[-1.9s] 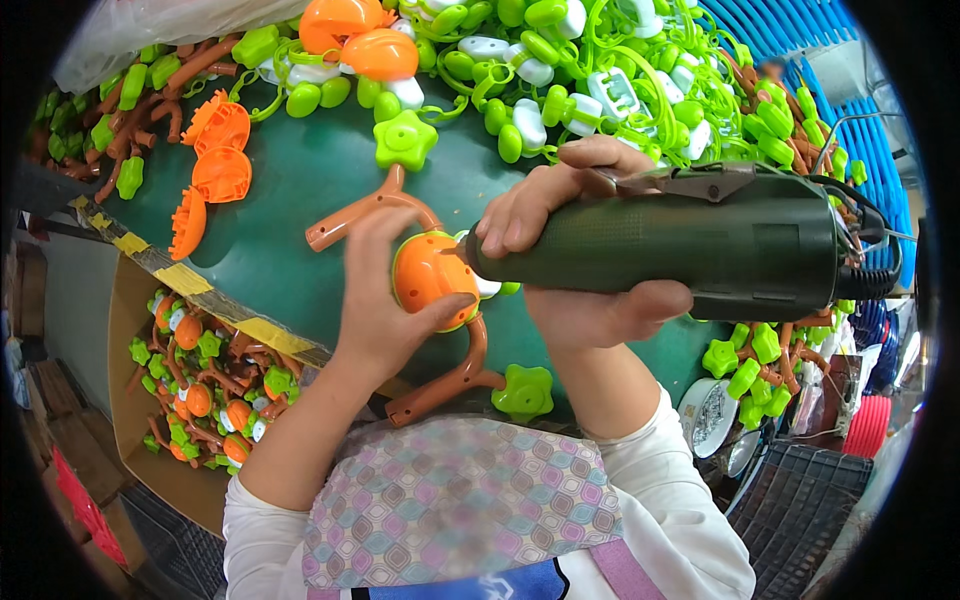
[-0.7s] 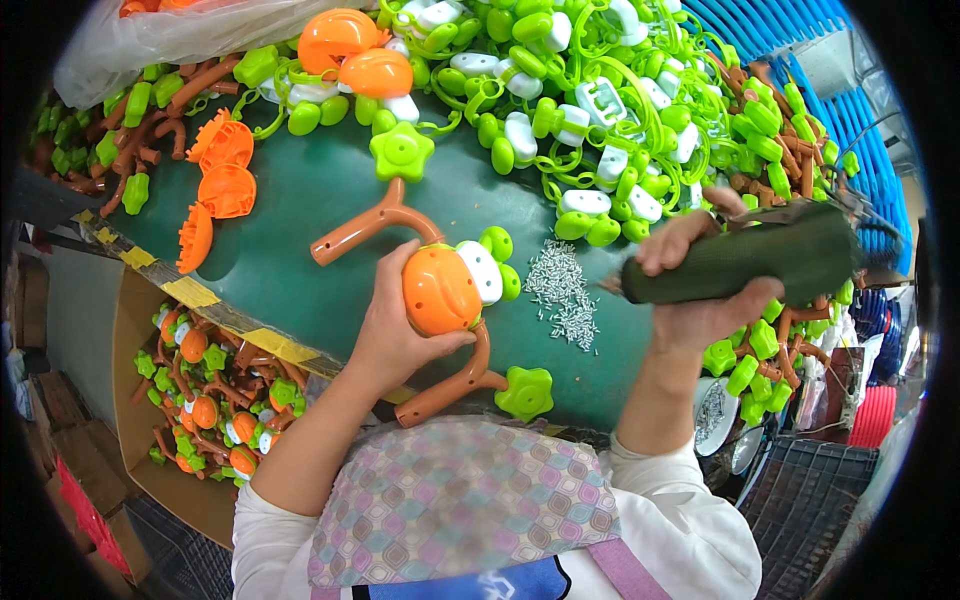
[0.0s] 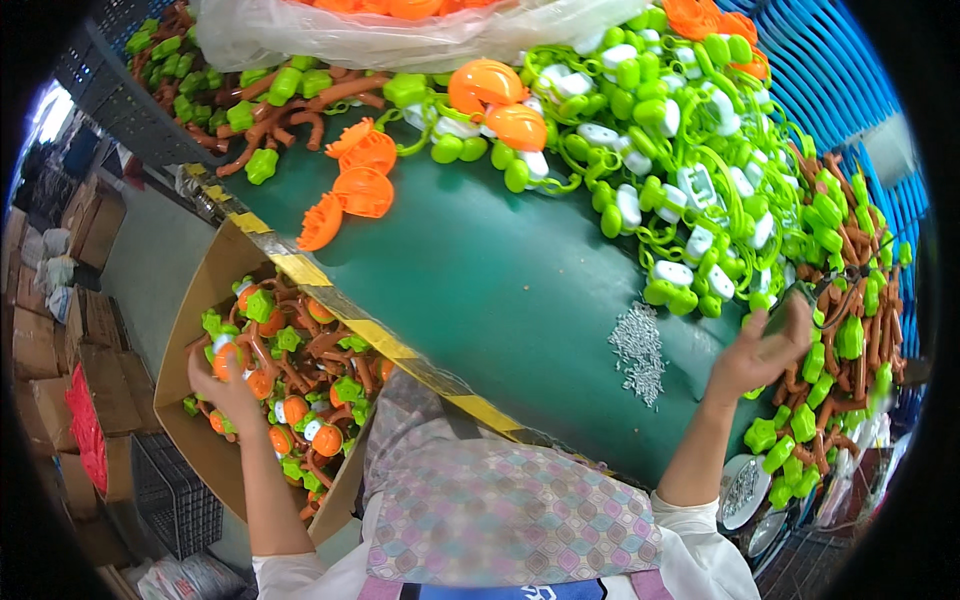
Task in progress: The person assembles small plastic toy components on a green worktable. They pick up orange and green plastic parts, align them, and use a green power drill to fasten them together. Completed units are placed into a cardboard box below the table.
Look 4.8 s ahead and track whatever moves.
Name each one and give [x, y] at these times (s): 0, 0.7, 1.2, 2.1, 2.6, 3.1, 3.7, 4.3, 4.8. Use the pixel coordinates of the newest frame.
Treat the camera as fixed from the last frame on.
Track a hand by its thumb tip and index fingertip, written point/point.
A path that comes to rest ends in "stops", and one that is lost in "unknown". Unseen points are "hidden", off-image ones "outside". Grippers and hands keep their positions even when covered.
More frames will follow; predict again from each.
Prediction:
brown branch with green star: hidden [362, 95] [341, 92] [442, 296] [447, 296] [435, 300] [438, 314] [451, 310] [449, 320]
green ring with white eyes: [534, 167] [534, 167] [534, 167] [517, 183] [533, 259] [546, 274] [534, 270] [512, 260] [499, 266]
orange plastic shell: [516, 127] [516, 127] [516, 127] [516, 127] [541, 201] [550, 183] stops
left hand: [223, 352]/[190, 352] [361, 104]/[362, 88] [332, 106]/[339, 94] [425, 327]/[402, 322] [470, 312]/[479, 290] [463, 320]/[474, 301] [466, 326]/[485, 289] [489, 333]/[512, 298] [478, 334]/[486, 326]
right hand: [760, 306]/[797, 299] [516, 244]/[518, 218] [494, 247]/[492, 223] [532, 222]/[537, 215] [545, 306]/[556, 273] [532, 348]/[535, 330] [538, 344]/[528, 324] [514, 333]/[511, 323] [741, 201]/[762, 178]

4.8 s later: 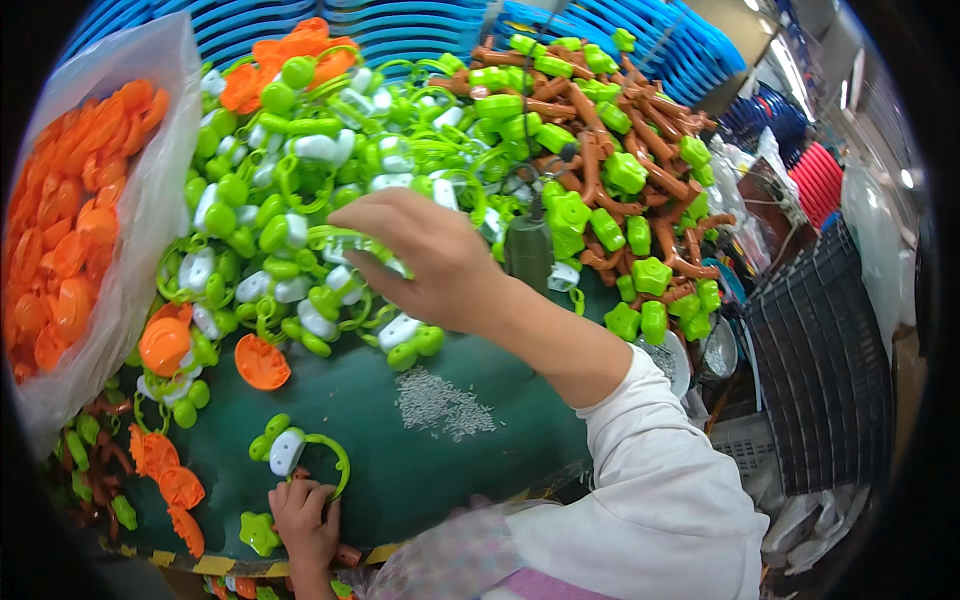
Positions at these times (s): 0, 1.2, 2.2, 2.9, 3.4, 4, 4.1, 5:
brown branch with green star: [305, 520] [282, 503] [274, 510] [294, 524] stops
green ring with white eyes: [291, 451] [280, 437] [270, 443] [296, 455] stops
brown branch with green star: hidden hidden [544, 98] [633, 419] [412, 514] [444, 502] [423, 476] [528, 405]
left hand: [335, 503]/[330, 496] [327, 492]/[319, 486] [320, 497]/[312, 492] [358, 516]/[314, 501] [379, 535]/[367, 511] [413, 523]/[395, 503] [403, 491]/[394, 480] [666, 264]/[673, 230]
right hand: [354, 258]/[342, 225] [504, 139]/[508, 123] [528, 108]/[523, 96] [504, 564]/[542, 525] [357, 581]/[344, 557] [479, 441]/[481, 420] [636, 268]/[643, 248] [685, 263]/[688, 239]

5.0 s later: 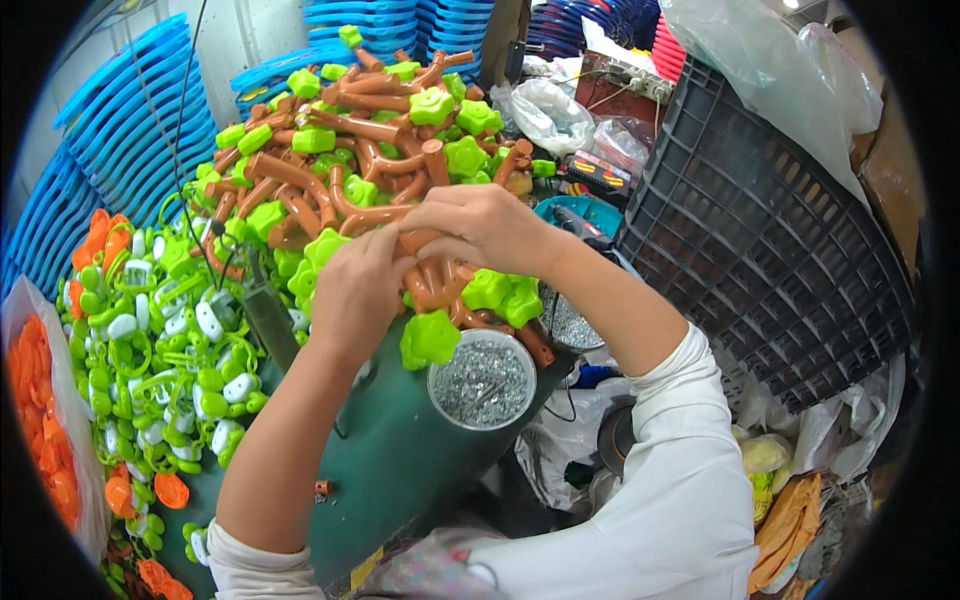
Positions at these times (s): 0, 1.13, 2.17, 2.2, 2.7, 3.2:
brown branch with green star: [420, 243] [426, 35] [262, 514] [268, 507] [242, 531] [191, 503]
brown branch with green star: hidden hidden hidden hidden [515, 163] [483, 150]
left hand: [408, 267]/[394, 225] [401, 338]/[403, 297] [240, 557]/[235, 543] [241, 556]/[234, 542] [229, 570]/[229, 544] [180, 558]/[173, 541]
right hand: [424, 255]/[405, 227] outside [248, 489]/[220, 473] [240, 440]/[210, 422] [517, 162]/[521, 150] [488, 48]/[449, 55]

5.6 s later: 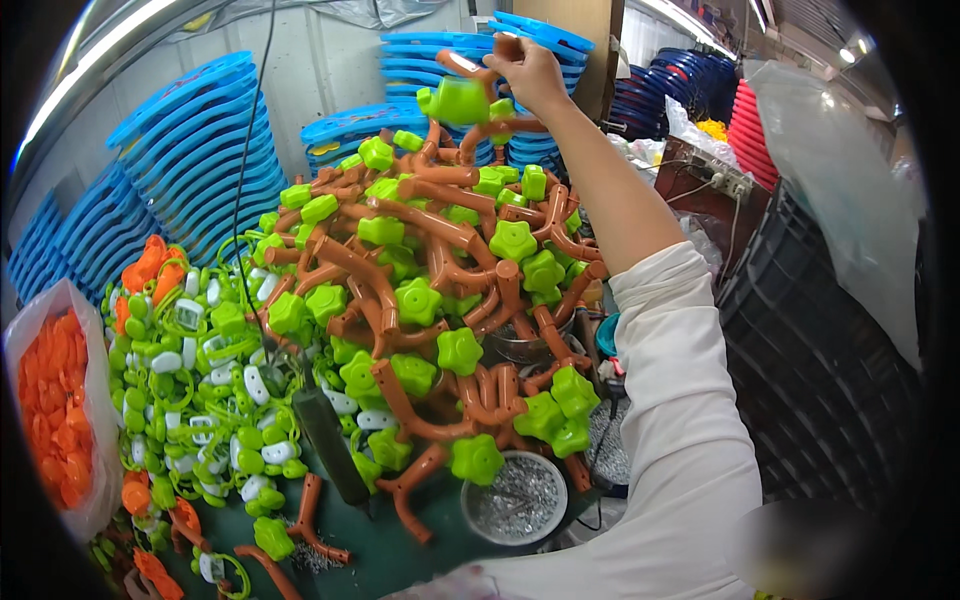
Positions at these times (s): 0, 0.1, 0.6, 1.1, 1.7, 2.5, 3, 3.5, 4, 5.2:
brown branch with green star: [267, 567] [267, 567] [267, 567] [267, 567] [267, 567] [267, 567] outside outside stops
green ring with white eyes: [214, 568] [214, 568] [214, 568] [214, 568] [214, 568] [214, 568] [231, 563] [231, 576] [238, 576] [229, 572]
brown branch with green star: [305, 528] [305, 528] [305, 528] [305, 528] [280, 550] [175, 561] stops
brown branch with green star: [487, 67] [470, 98] [320, 545] outside outside [248, 576] [256, 553] [268, 555] [276, 559] [243, 569]
brown branch with green star: hidden hidden [396, 404] [300, 524] stops
right hand: [480, 61]/[490, 52] [457, 79]/[467, 67] [308, 519]/[257, 478] outside outside [240, 584]/[235, 571] [246, 567]/[239, 553] [262, 582]/[259, 565] [267, 580]/[252, 561] [244, 553]/[225, 548]

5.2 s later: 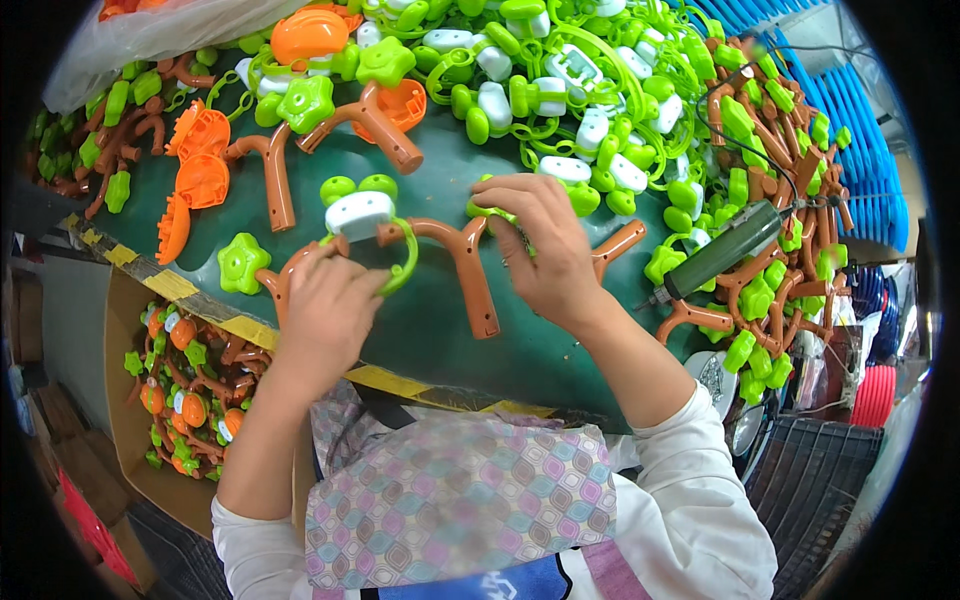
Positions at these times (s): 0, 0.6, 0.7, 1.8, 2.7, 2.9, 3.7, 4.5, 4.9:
brown branch with green star: [282, 285] [283, 267] [282, 274] [271, 306] [287, 315] [256, 299] [272, 299] [278, 327] [281, 329]
green ring with white eyes: [362, 217] [359, 199] [358, 199] [330, 219] [353, 236] [339, 240] [377, 219] [369, 284] [373, 287]
brown branch with green star: [463, 244] [464, 233] [466, 227] [442, 255] [463, 243] [436, 271] [461, 342] [457, 302] [460, 297]
orange ribbed back shell: [202, 181] [202, 181] [202, 181] [346, 246] [357, 295] [343, 289] [358, 317] stops
left hand: [377, 306]/[377, 280] [362, 267]/[365, 236] [369, 268]/[369, 237] [319, 283]/[313, 251] [350, 311]/[373, 283] [331, 304]/[350, 266] [344, 299]/[341, 265] [364, 309]/[365, 292] [351, 309]/[344, 284]
right hand: [489, 226]/[482, 201] [509, 287]/[475, 245] [512, 288]/[476, 246] [405, 245]/[373, 195] [408, 351]/[390, 331] [413, 287]/[391, 252] [319, 288]/[303, 264] outside outside

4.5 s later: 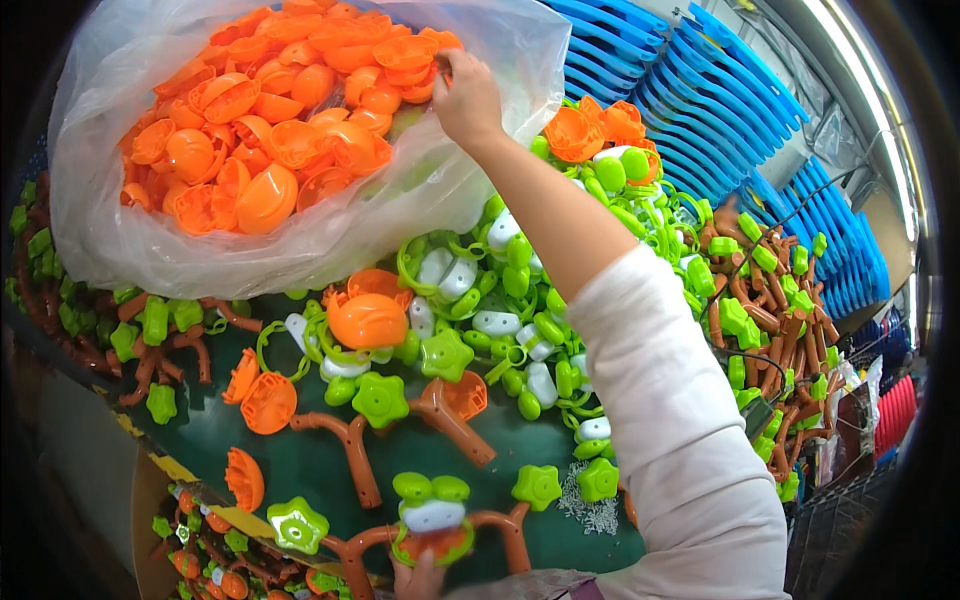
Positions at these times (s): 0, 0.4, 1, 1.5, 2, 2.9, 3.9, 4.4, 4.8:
brown branch with green star: [350, 550] [357, 555] [351, 551] [356, 553] [412, 497] [436, 492] stops
green ring with white eyes: [434, 517] [443, 526] [427, 503] [442, 518] [469, 518] [510, 516] stops
brown branch with green star: [511, 525] [518, 526] [517, 569] [525, 588] stops
orange ribbed back shell: [432, 547] [436, 548] [415, 560] hidden hidden hidden hidden hidden hidden
orange smiling face shell: [427, 63] [350, 137] [448, 539] [448, 559] [476, 545] [482, 537] stops
small silver screws: hidden hidden hidden hidden hidden [561, 505] [623, 519] [538, 542] [508, 557]
left hand: [432, 539]/[427, 521] [424, 542]/[411, 519] [436, 561]/[415, 517] [444, 586]/[422, 527] [477, 546]/[464, 505] [490, 538]/[464, 504] stops
right hand: [429, 79]/[433, 58] [360, 180]/[357, 135] [476, 557]/[444, 521] [469, 588]/[441, 547] [505, 559]/[457, 527] [562, 513]/[566, 510] [630, 519]/[631, 514] [544, 548]/[546, 539] [514, 562]/[515, 552]

